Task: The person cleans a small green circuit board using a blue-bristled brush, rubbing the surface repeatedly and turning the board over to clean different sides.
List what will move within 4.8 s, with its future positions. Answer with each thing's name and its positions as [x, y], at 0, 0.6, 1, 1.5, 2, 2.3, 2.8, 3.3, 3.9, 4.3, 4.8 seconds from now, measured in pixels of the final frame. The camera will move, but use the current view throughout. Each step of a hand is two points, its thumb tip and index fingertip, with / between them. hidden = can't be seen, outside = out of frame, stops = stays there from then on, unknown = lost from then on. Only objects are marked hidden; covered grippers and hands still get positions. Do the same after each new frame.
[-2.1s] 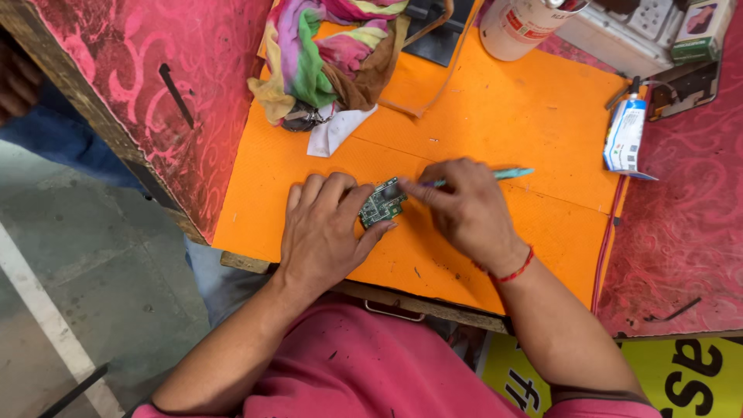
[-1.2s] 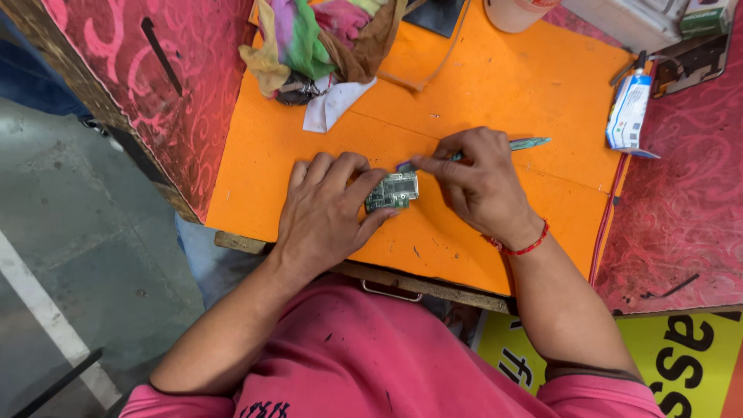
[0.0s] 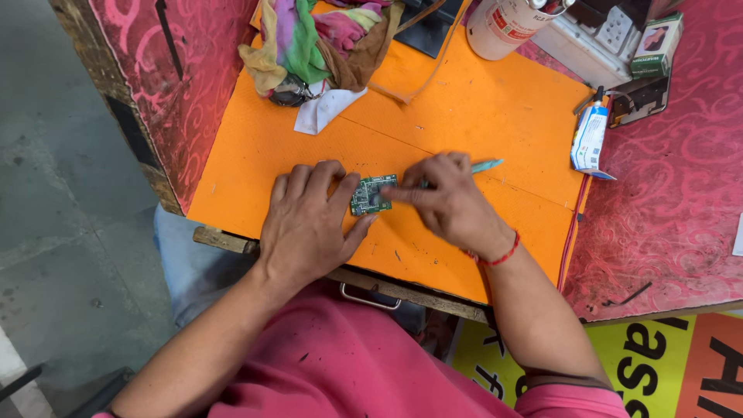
small green circuit board: [373, 195] [371, 199] [371, 194] [380, 190] [374, 190] [385, 190] [403, 182] [402, 183] [408, 187] [417, 192] [418, 191]
teal and purple toothbrush: [437, 179] [426, 172] [435, 178] [436, 180] [414, 188] [425, 188] [442, 183] [441, 182] [437, 186] [469, 178] [471, 178]
left hand: [368, 220]/[355, 177] [369, 223]/[356, 183] [366, 221]/[350, 182] [367, 221]/[353, 183] [357, 228]/[352, 173] [363, 225]/[363, 177] [385, 215]/[388, 152] [379, 216]/[382, 155] [382, 214]/[387, 160] [379, 216]/[383, 165] [379, 216]/[383, 165]
right hand: [416, 201]/[386, 193] [405, 194]/[376, 186] [422, 200]/[387, 193] [398, 208]/[378, 202] [390, 217]/[353, 213] [401, 220]/[367, 217] [407, 208]/[382, 202] [410, 210]/[379, 205] [402, 211]/[376, 212] [444, 202]/[417, 190] [437, 199]/[417, 187]

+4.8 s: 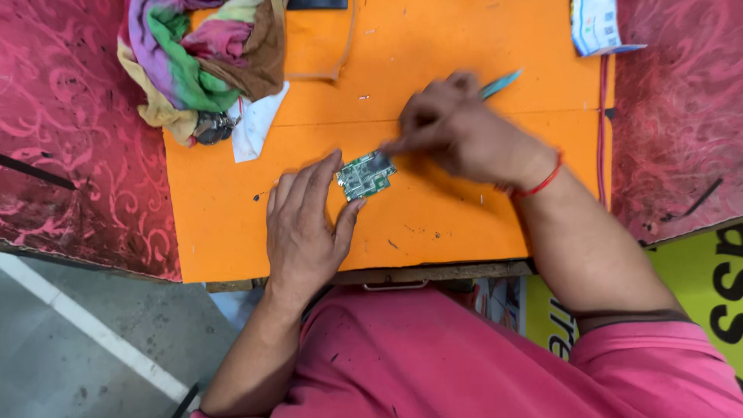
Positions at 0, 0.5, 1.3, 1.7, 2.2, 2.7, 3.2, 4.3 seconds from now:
small green circuit board: [367, 175] [364, 178] [365, 175] [365, 182] [370, 180] [370, 180] [354, 168] [349, 173]
teal and purple toothbrush: [443, 117] [444, 116] [452, 112] [425, 146] [443, 130] [408, 176] [305, 216] [307, 217]
left hand: [358, 203]/[334, 153] [357, 205]/[335, 155] [360, 204]/[336, 154] [360, 209]/[340, 158] [385, 214]/[355, 172] [399, 214]/[404, 195] [286, 242]/[290, 205] [294, 243]/[295, 213]
right hand: [415, 157]/[385, 156] [421, 156]/[388, 159] [422, 142]/[388, 148] [394, 183]/[362, 191] [454, 131]/[433, 105] [432, 170]/[404, 144] [381, 184]/[363, 148] [381, 180]/[368, 154]

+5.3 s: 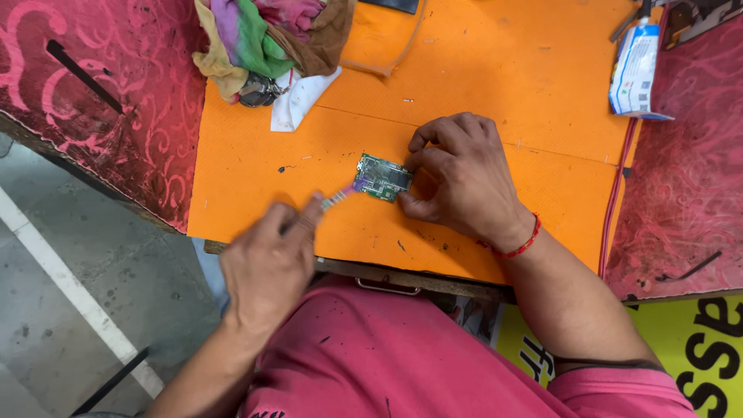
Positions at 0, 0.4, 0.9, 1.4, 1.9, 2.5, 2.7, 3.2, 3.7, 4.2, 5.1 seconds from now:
small green circuit board: [382, 178] [380, 176] [390, 199] [375, 199] [372, 199] [369, 198] [367, 197] [361, 187] [355, 179] [356, 183] [362, 185]
teal and purple toothbrush: [325, 204] [346, 217] [337, 212] [372, 229] [330, 248] [330, 232] [331, 232] [316, 232] [333, 237] [310, 221] [299, 203]
left hand: [307, 224]/[318, 199] [325, 240]/[335, 208] [306, 246]/[331, 212] [340, 260]/[366, 228] [302, 281]/[331, 240] [299, 255]/[330, 223] [301, 252]/[330, 226] [287, 258]/[308, 230] [304, 271]/[333, 232] [282, 260]/[306, 219] [271, 236]/[294, 199]
right hand: [409, 193]/[413, 172] [410, 197]/[414, 168] [409, 227]/[383, 160] [399, 216]/[367, 164] [407, 221]/[369, 163] [390, 223]/[373, 169] [389, 222]/[377, 169] [393, 204]/[392, 169] [371, 208]/[367, 146] [383, 211]/[369, 153] [384, 214]/[381, 155]

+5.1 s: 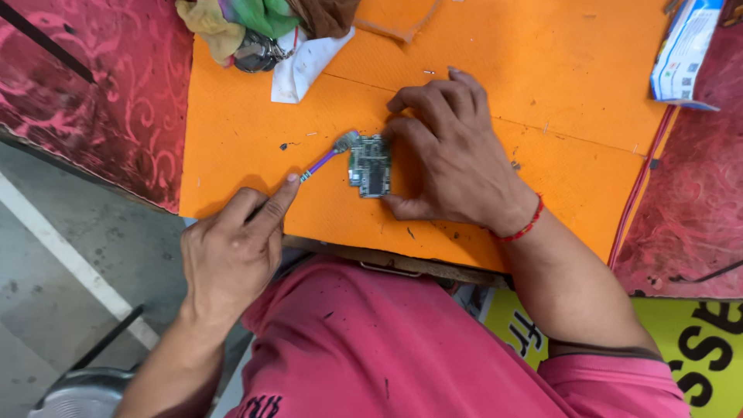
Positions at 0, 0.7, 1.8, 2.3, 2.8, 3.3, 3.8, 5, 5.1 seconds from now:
small green circuit board: [370, 166] [406, 168] [436, 135] [436, 135] [436, 135] [445, 125] [441, 126] [444, 117] [434, 128]
teal and purple toothbrush: [300, 180] [347, 196] [365, 189] [408, 197] [500, 165] [471, 172] [494, 144] [464, 161] [492, 141]
left hand: [270, 215]/[294, 177] [306, 224]/[344, 191] [347, 213]/[359, 199] [412, 178]/[413, 169] [414, 166]/[399, 108] [421, 155]/[412, 108] [408, 167]/[412, 122] [406, 178]/[413, 137] [401, 183]/[408, 143]
right hand: [392, 197]/[393, 133] [439, 197]/[423, 136] [433, 191]/[438, 121] [414, 224]/[401, 195] [491, 195]/[496, 144] [478, 177]/[453, 130] [505, 165]/[488, 107] [478, 183]/[451, 138] [494, 159]/[480, 114]

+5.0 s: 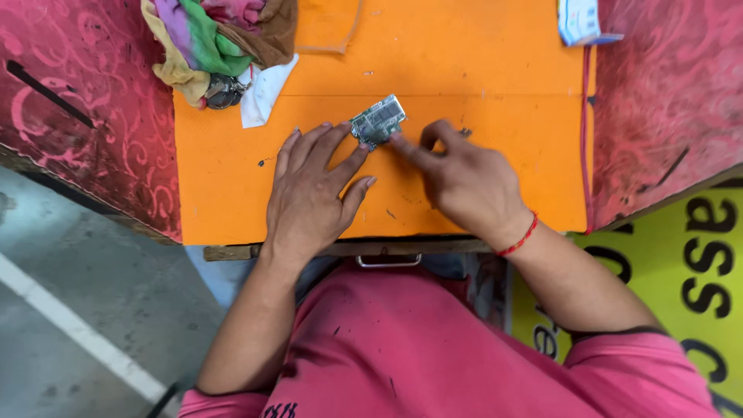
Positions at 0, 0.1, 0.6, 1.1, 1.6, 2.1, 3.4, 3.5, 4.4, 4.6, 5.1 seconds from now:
small green circuit board: [377, 121] [373, 132] [361, 143] [367, 179] [369, 182] [352, 194] [377, 162] stops
teal and purple toothbrush: [412, 154] [430, 131] [414, 147] [410, 197] [410, 196] [422, 198] [435, 165] [451, 142] [420, 209] [421, 196] [416, 188]
left hand: [369, 183]/[364, 148] [367, 188]/[362, 154] [380, 166]/[348, 135] [377, 205]/[357, 173] [378, 207]/[357, 175] [370, 209]/[345, 173] [380, 192]/[362, 193] [379, 194]/[356, 171] [376, 191]/[366, 179] [377, 194]/[367, 179] [378, 195]/[368, 185]
right hand: [431, 170]/[394, 139] [438, 146]/[412, 113] [424, 158]/[397, 132] [435, 221]/[399, 179] [423, 217]/[396, 171] [439, 222]/[404, 177] [427, 179]/[380, 172] [440, 158]/[402, 138] [446, 238]/[407, 186] [444, 223]/[412, 171] [428, 213]/[398, 171]

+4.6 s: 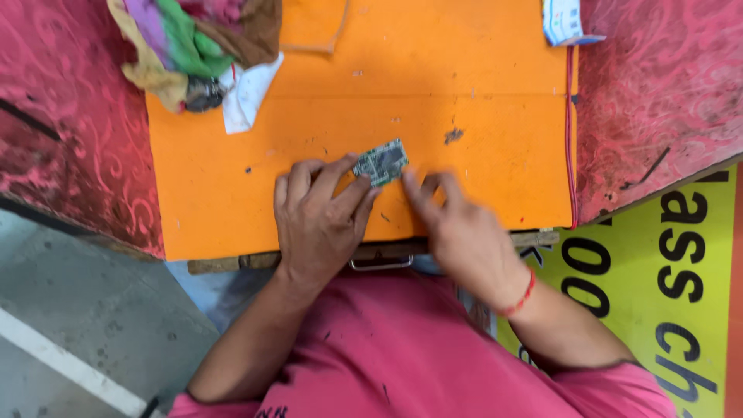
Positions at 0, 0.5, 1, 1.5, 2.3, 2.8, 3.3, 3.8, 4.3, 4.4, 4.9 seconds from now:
teal and purple toothbrush: [420, 195] [416, 187] [424, 190] [406, 207] [413, 189] [423, 175] [426, 173] [425, 184] [421, 188] [420, 184] [428, 184]
left hand: [377, 194]/[366, 178] [377, 195]/[367, 185] [380, 199]/[366, 182] [376, 197]/[356, 169] [375, 196]/[356, 153] [377, 198]/[357, 156] [377, 198]/[357, 160] [382, 199]/[363, 166] stops
right hand: [443, 221]/[411, 170] [427, 212]/[397, 171] [434, 210]/[401, 175] [417, 227]/[386, 187] [422, 204]/[394, 163] [434, 197]/[413, 159] [437, 198]/[415, 161] [439, 210]/[416, 164] [436, 210]/[411, 171] [442, 211]/[411, 172] [436, 205]/[413, 170]

